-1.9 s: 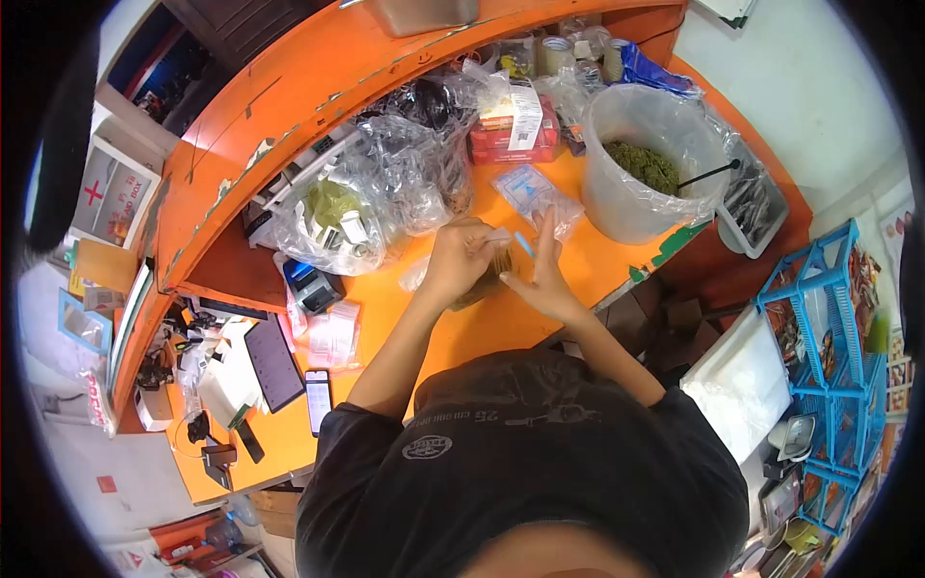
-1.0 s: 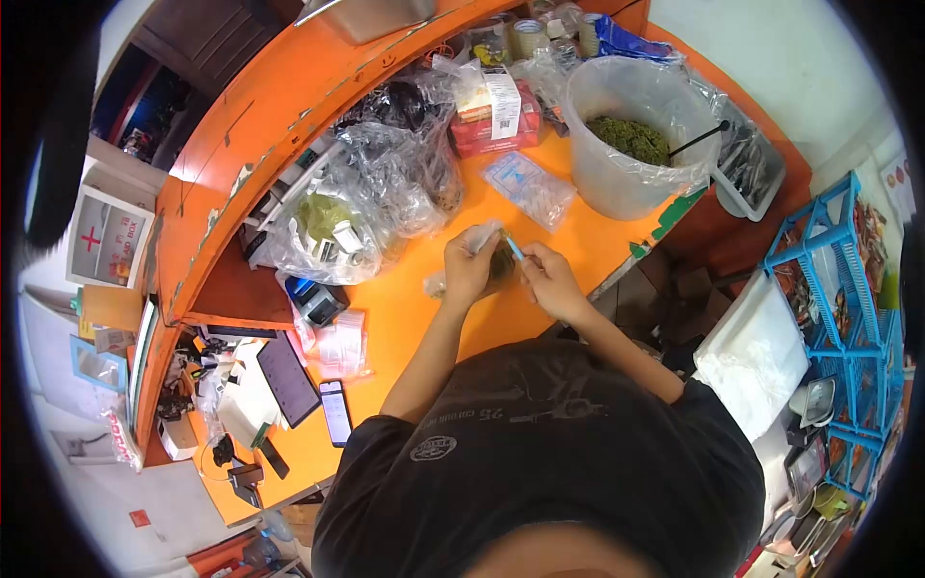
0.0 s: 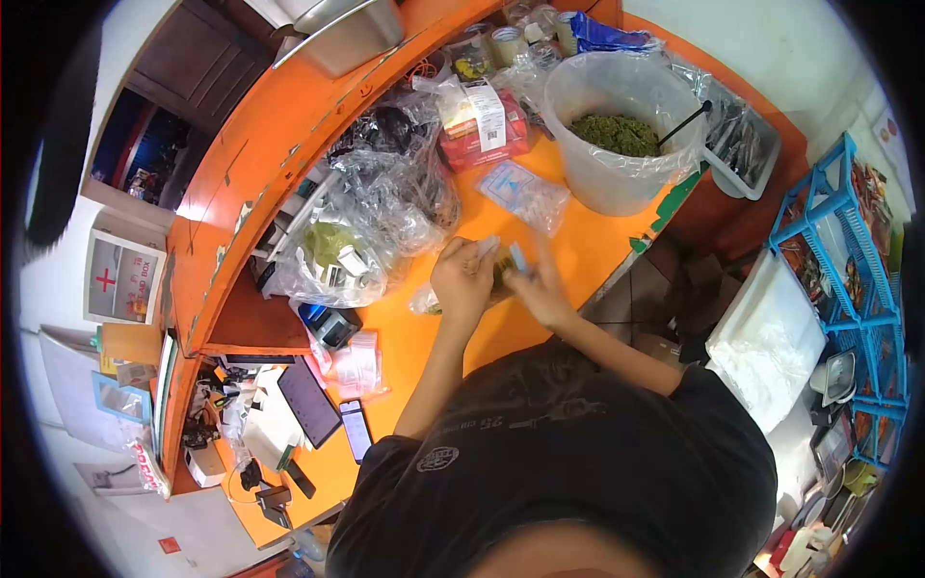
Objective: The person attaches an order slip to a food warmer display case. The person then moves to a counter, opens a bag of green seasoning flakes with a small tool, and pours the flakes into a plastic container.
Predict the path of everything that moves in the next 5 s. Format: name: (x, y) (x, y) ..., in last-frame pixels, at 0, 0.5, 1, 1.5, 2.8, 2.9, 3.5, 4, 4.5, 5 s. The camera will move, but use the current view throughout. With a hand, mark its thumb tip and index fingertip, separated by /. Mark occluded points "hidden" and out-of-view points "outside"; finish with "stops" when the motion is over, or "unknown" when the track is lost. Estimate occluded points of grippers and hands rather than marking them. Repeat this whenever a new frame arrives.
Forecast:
clear bag of green seasoning flakes: (494, 275) (497, 272) (496, 275) (500, 278) (456, 301) (458, 300) (472, 300) (462, 292) (477, 269) (483, 254)
thin light-blue cutting tool: (519, 260) (527, 252) (542, 213) (525, 270) (530, 292) (536, 293) (553, 274) (545, 290) (547, 267) (547, 267)
left hand: (492, 250)/(487, 245) (493, 250)/(489, 243) (492, 251)/(490, 242) (500, 251)/(498, 245) (516, 297)/(506, 285) (513, 303)/(504, 291) (463, 264)/(458, 252) (463, 239)/(462, 231) (478, 213)/(481, 216) (459, 195)/(462, 196)
right hand: (509, 278)/(524, 232) (512, 300)/(503, 252) (536, 224)/(534, 228) (526, 269)/(521, 277) (530, 261)/(524, 271) (553, 250)/(542, 264) (550, 276)/(549, 272) (537, 284)/(525, 270) (489, 221)/(481, 223) (474, 196)/(471, 205)

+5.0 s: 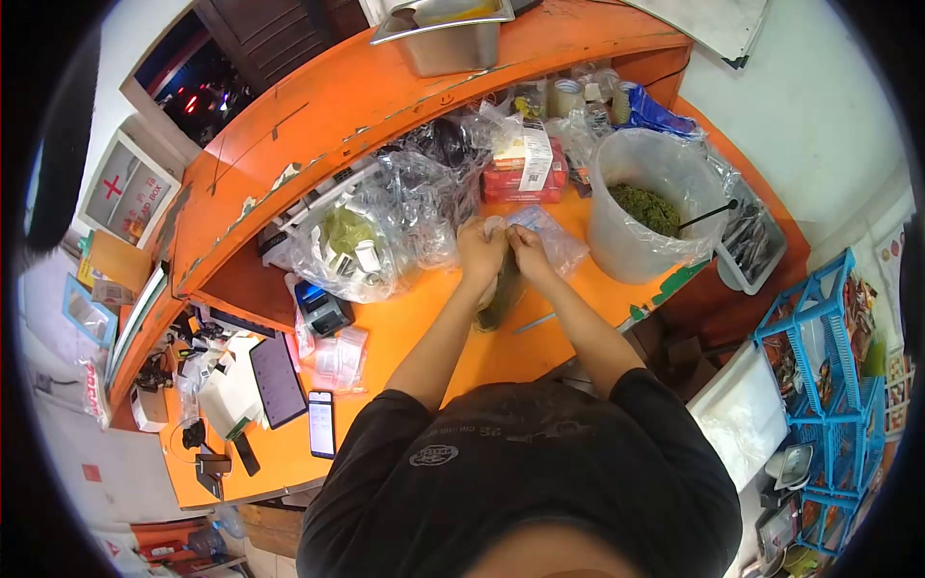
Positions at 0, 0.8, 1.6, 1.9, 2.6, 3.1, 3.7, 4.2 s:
clear bag of green seasoning flakes: (500, 286) (485, 302) (479, 311) (475, 316) (473, 316) (466, 311) (478, 287) (539, 212)
left hand: (496, 225)/(498, 227) (465, 256)/(474, 266) (453, 275)/(463, 291) (449, 284)/(460, 300) (448, 299)/(460, 313) (427, 277)/(444, 287) (412, 271)/(395, 257) (512, 243)/(521, 225)
right hand: (506, 230)/(500, 238) (464, 239)/(469, 244) (459, 244)/(464, 250) (456, 247)/(459, 252) (457, 249)/(459, 255) (462, 244)/(464, 252) (518, 252)/(507, 262) (619, 203)/(596, 194)

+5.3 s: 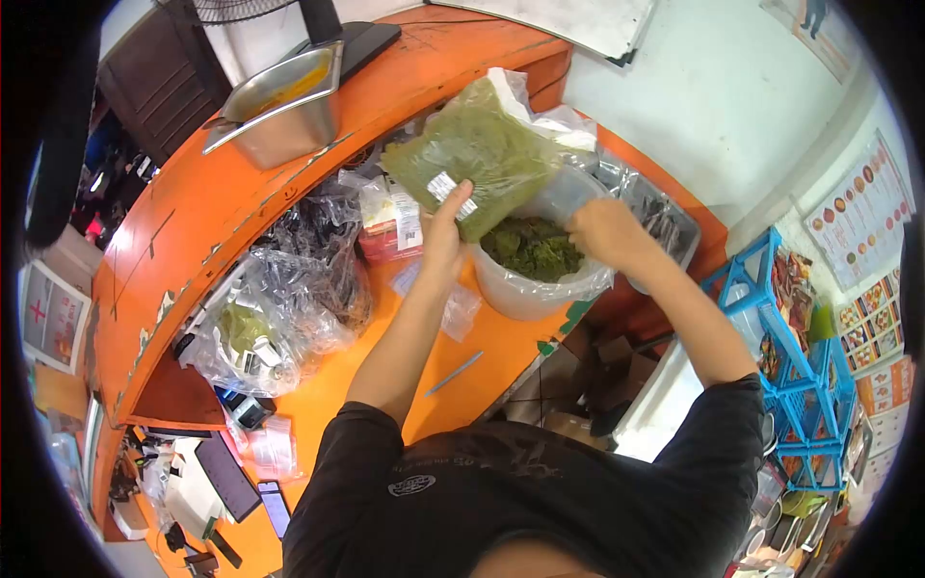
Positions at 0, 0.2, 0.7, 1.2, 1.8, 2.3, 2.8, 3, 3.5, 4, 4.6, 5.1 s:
clear bag of green seasoning flakes: (477, 156) (484, 159) (482, 162) (486, 161) (494, 163) (523, 150) (532, 156) (529, 153) (534, 157) (529, 156) stops
black long-handled spoon: (561, 236) (562, 255) (583, 253) (586, 242) (593, 255) stops
left hand: (469, 188)/(457, 171) (476, 194)/(458, 174) (477, 193)/(457, 174) (479, 191)/(463, 174) (486, 192)/(467, 164) (517, 181)/(490, 125) (523, 184)/(495, 129) (523, 185)/(495, 131) (515, 189)/(490, 139) (507, 193)/(480, 142) (505, 187)/(476, 136) (512, 188)/(484, 137)
right hand: (585, 233)/(586, 232) (573, 250)/(576, 249) (594, 247)/(595, 245) (594, 229)/(596, 229) (577, 164)/(580, 153) (570, 170)/(563, 160) (569, 182)/(561, 173) (569, 181)/(561, 172) (575, 179)/(566, 170) (573, 185)/(564, 177) (572, 178)/(565, 175) (568, 178)/(560, 176)

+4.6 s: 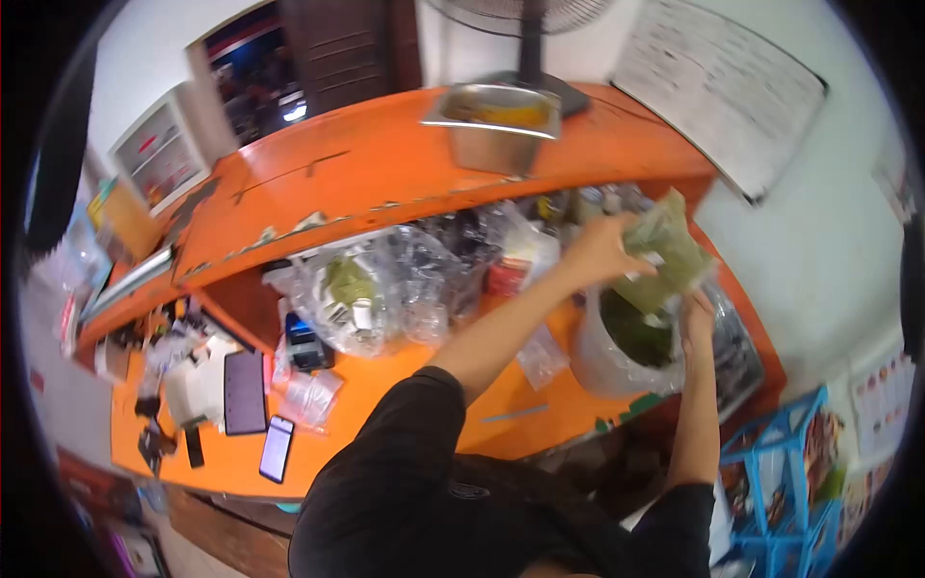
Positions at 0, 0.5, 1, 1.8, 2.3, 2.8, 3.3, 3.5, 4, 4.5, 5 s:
clear bag of green seasoning flakes: (663, 254) (662, 256) (661, 258) (657, 270) (660, 264) (655, 268) (649, 276) (646, 277) (655, 267) (658, 263) (652, 253)
left hand: (650, 273)/(641, 225) (653, 276)/(646, 229) (651, 278)/(649, 229) (643, 286)/(642, 237) (641, 283)/(638, 237) (640, 285)/(629, 240) (640, 289)/(631, 243) (635, 294)/(628, 245) (629, 266)/(616, 233) (611, 227)/(611, 229) (595, 216)/(597, 224)
right hand: (687, 288)/(683, 284) (684, 287)/(679, 282) (685, 289)/(681, 287) (682, 296)/(677, 287) (683, 296)/(678, 290) (674, 300)/(677, 275) (672, 288)/(677, 261) (674, 283)/(680, 262) (687, 282)/(687, 260) (691, 280)/(690, 261) (706, 278)/(697, 262)

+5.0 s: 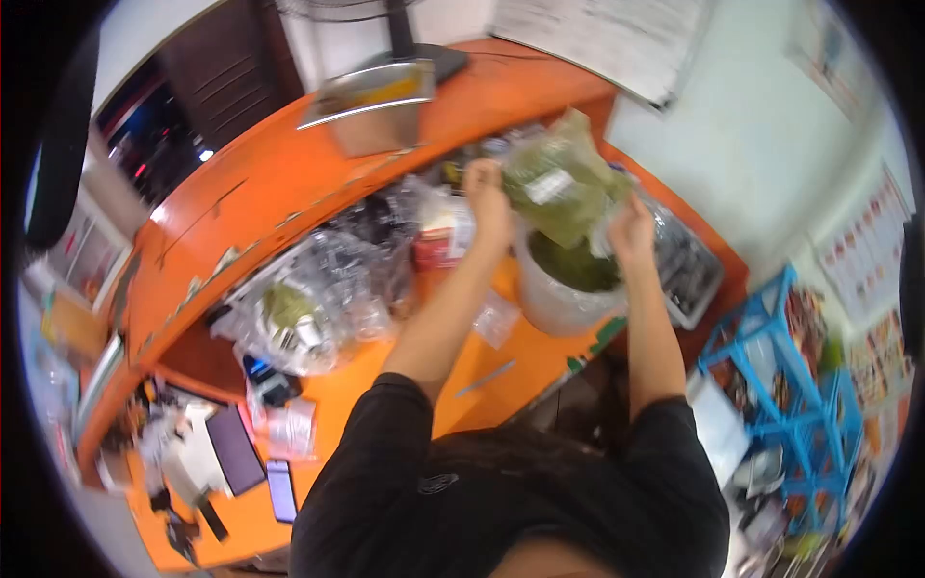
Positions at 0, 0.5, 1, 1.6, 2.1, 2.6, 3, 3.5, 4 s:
clear bag of green seasoning flakes: (564, 182) (551, 184) (556, 196) (568, 190) (569, 183) (566, 185) (568, 191) (584, 192) (578, 180)
left hand: (494, 163)/(498, 170) (476, 169)/(486, 169) (484, 181)/(496, 172) (503, 157)/(513, 158) (508, 152)/(517, 154) (502, 158)/(511, 158) (510, 166)/(519, 164) (571, 218)/(561, 172) (580, 222)/(554, 174)
right hand: (629, 191)/(614, 177) (629, 192)/(622, 189) (634, 195)/(626, 200) (635, 203)/(629, 211) (635, 198)/(629, 204) (631, 200)/(622, 203) (628, 202)/(619, 197) (629, 194)/(618, 188) (619, 192)/(611, 182)

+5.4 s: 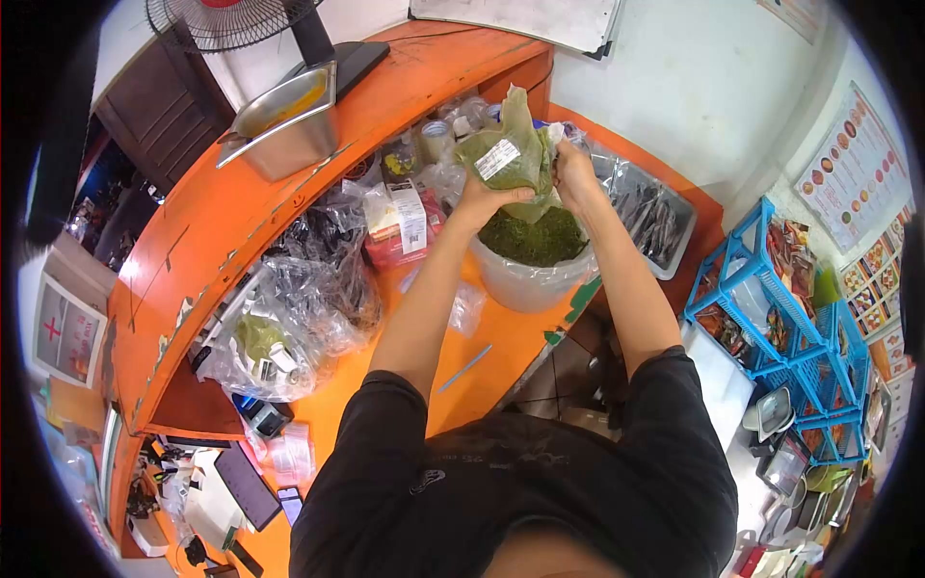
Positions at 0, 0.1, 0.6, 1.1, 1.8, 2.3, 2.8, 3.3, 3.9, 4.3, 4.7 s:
clear bag of green seasoning flakes: (510, 159) (511, 158) (504, 146) (514, 157) (515, 150) (514, 138) (515, 157) (528, 141) stops
left hand: (532, 191)/(510, 151) (530, 186)/(507, 148) (512, 168)/(492, 140) (517, 173)/(501, 143) (508, 164)/(497, 142) (504, 158)/(491, 136) (501, 162)/(488, 144) (515, 142)/(507, 124) (542, 176)/(544, 157) (530, 179)/(530, 155) (529, 186)/(528, 157)
right hand: (555, 140)/(538, 133) (556, 142)/(540, 136) (559, 149)/(552, 137) (568, 160)/(561, 148) (570, 159)/(567, 150) (577, 157)/(572, 149) (568, 157)/(564, 152) (550, 169)/(553, 138) (551, 155)/(552, 143) (543, 183)/(547, 153) (541, 179)/(551, 144)

